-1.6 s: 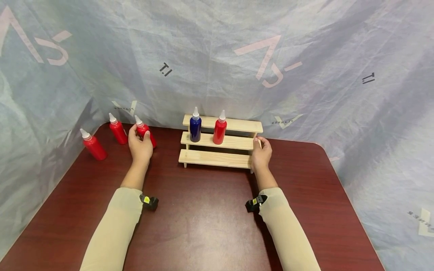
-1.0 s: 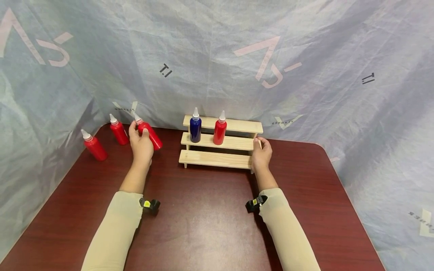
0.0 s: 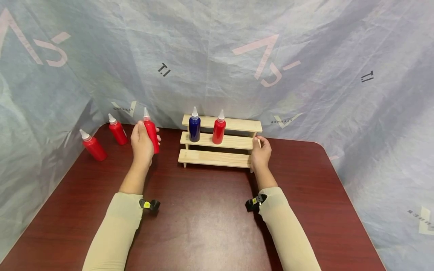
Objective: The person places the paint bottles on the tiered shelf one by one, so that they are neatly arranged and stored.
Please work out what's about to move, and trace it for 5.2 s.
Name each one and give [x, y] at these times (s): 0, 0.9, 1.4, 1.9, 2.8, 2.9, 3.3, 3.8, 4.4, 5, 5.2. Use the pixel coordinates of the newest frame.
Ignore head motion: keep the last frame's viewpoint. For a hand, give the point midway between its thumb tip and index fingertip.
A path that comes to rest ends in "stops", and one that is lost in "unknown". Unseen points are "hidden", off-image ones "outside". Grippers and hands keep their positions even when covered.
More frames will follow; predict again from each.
red paint bottle: [151, 133] [159, 131] [175, 136] [184, 142] [199, 146] [202, 146] [208, 148] [217, 148] [223, 148] [227, 147] [229, 146]
left hand: [149, 122] [165, 122] [183, 128] [193, 135] [209, 138] [211, 140] [217, 143] [225, 145] [231, 144] [235, 141] [237, 140]

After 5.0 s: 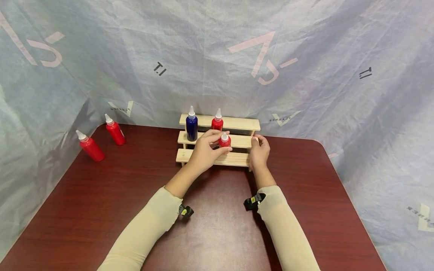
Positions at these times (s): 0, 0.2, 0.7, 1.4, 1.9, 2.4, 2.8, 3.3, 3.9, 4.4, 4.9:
red paint bottle: [224, 146] [226, 145] [229, 144] [236, 142] [240, 138] [240, 134] [242, 133] stops
left hand: [232, 140] [234, 139] [238, 139] [244, 139] [246, 133] [246, 131] [249, 129] [249, 128] [249, 127] stops

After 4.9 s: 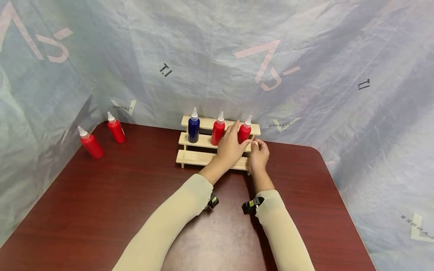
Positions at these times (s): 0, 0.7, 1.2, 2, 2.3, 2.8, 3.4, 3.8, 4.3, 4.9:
left hand: [247, 130] [245, 134] [242, 138] [237, 140] [233, 139] [224, 136] [211, 134] [205, 131] [196, 131] [183, 130]

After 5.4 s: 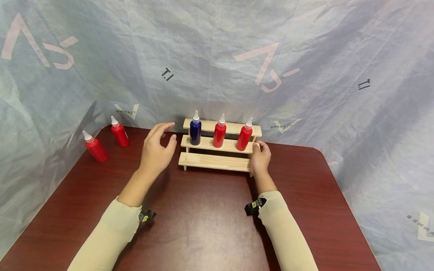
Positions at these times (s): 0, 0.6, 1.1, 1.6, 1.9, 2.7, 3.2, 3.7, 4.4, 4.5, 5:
red paint bottle: [96, 148] [96, 148] [96, 148] [96, 148] [96, 148] [96, 148] [96, 148] [96, 148] [96, 149] [96, 149] [111, 145]
left hand: [177, 130] [166, 128] [156, 126] [139, 123] [131, 123] [99, 122] [92, 128] [97, 140] [100, 147] [101, 146] [116, 143]

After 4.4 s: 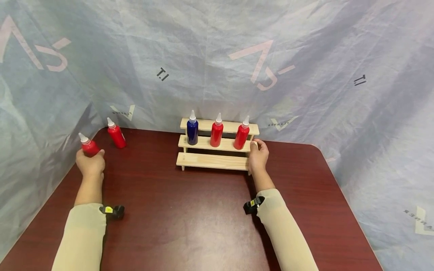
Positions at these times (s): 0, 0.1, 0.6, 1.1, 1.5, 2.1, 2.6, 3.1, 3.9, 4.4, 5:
red paint bottle: [92, 151] [92, 150] [107, 146] [114, 147] [121, 146] [139, 142] [142, 140] [150, 142] [165, 147] [173, 149] [182, 152]
left hand: [97, 149] [98, 148] [113, 144] [119, 144] [127, 144] [142, 139] [144, 136] [153, 139] [168, 143] [177, 146] [186, 148]

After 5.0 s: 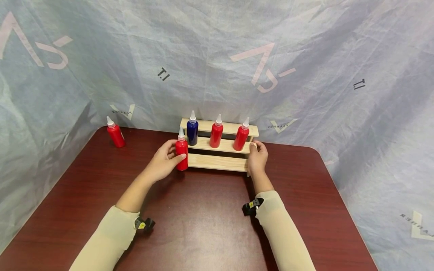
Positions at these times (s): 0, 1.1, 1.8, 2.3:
red paint bottle: [182, 153] [194, 156] [198, 154] [202, 153]
left hand: [186, 149] [196, 152] [201, 150] [203, 149]

